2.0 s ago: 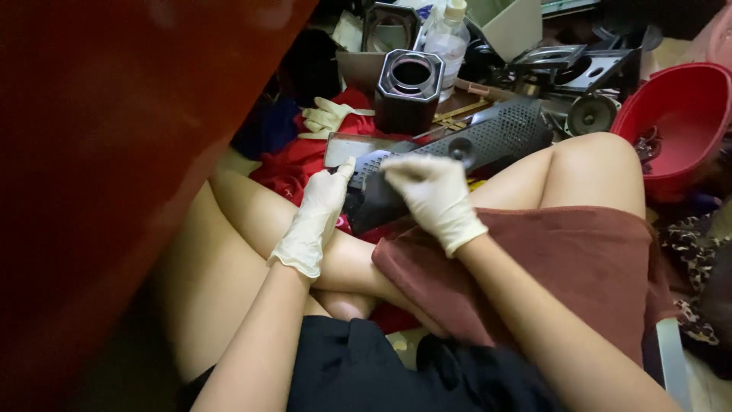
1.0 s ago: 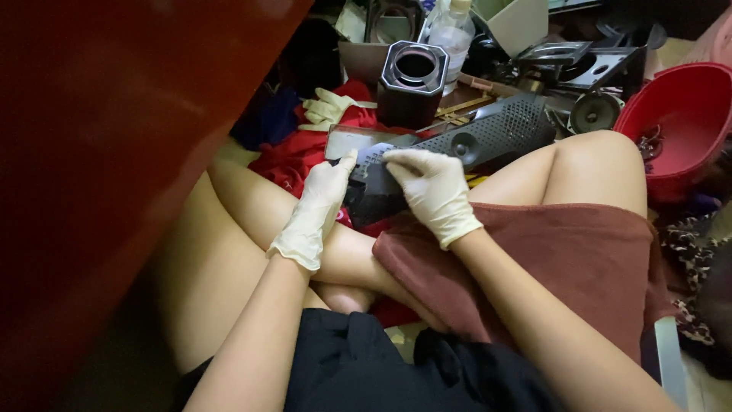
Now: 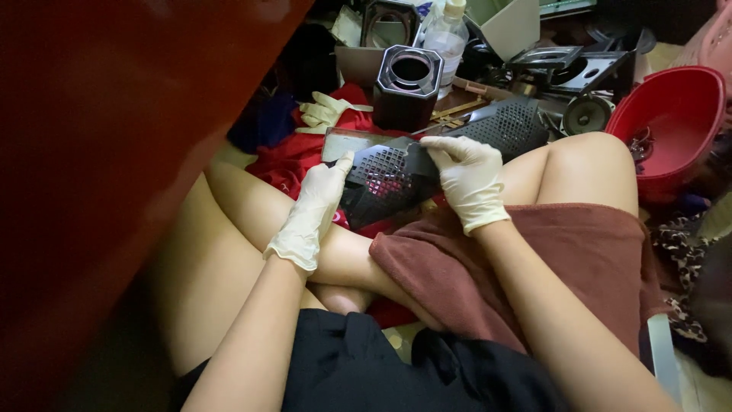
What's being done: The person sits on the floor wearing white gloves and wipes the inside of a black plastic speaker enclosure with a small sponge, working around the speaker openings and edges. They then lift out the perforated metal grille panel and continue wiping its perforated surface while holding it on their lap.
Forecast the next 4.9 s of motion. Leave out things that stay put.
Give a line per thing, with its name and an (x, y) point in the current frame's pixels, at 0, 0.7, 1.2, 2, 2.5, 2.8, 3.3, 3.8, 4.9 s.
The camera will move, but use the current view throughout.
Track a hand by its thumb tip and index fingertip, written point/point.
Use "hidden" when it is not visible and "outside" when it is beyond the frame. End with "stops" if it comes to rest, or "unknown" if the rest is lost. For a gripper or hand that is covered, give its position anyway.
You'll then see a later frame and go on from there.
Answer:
small thin dark sponge pad: (421, 161) (448, 156) (475, 143) (465, 141) (473, 141) (471, 139) (475, 139) (466, 142) (455, 142)
right hand: (428, 149)/(420, 140) (431, 169)/(453, 147) (464, 138)/(467, 140) (464, 133)/(470, 138) (475, 139)/(479, 144) (470, 140)/(475, 145) (474, 141)/(476, 145) (467, 141)/(469, 144) (449, 149)/(453, 150)

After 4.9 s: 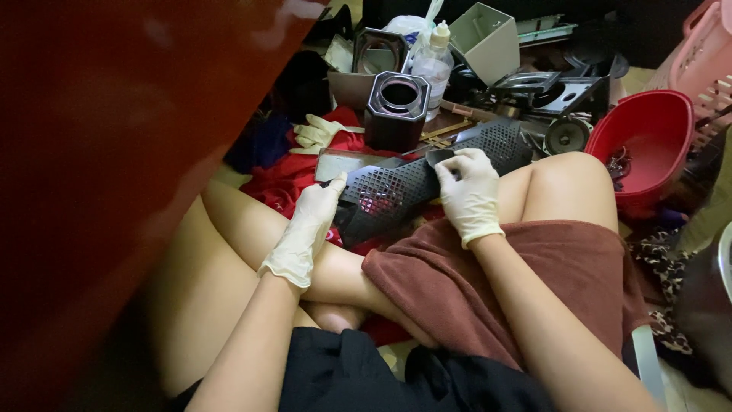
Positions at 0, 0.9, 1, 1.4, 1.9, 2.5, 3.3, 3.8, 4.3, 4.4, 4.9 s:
small thin dark sponge pad: (441, 161) (441, 160) (447, 159) (452, 159) (446, 161) (488, 111) (477, 131) (479, 133) (488, 131) (485, 132) (477, 134)
right hand: (436, 168)/(440, 169) (436, 168)/(440, 169) (443, 165)/(448, 167) (446, 165)/(450, 167) (441, 167)/(445, 168) (485, 116)/(488, 120) (474, 139)/(478, 138) (475, 140)/(478, 139) (485, 137)/(489, 137) (484, 139)/(485, 140) (474, 144)/(478, 142)

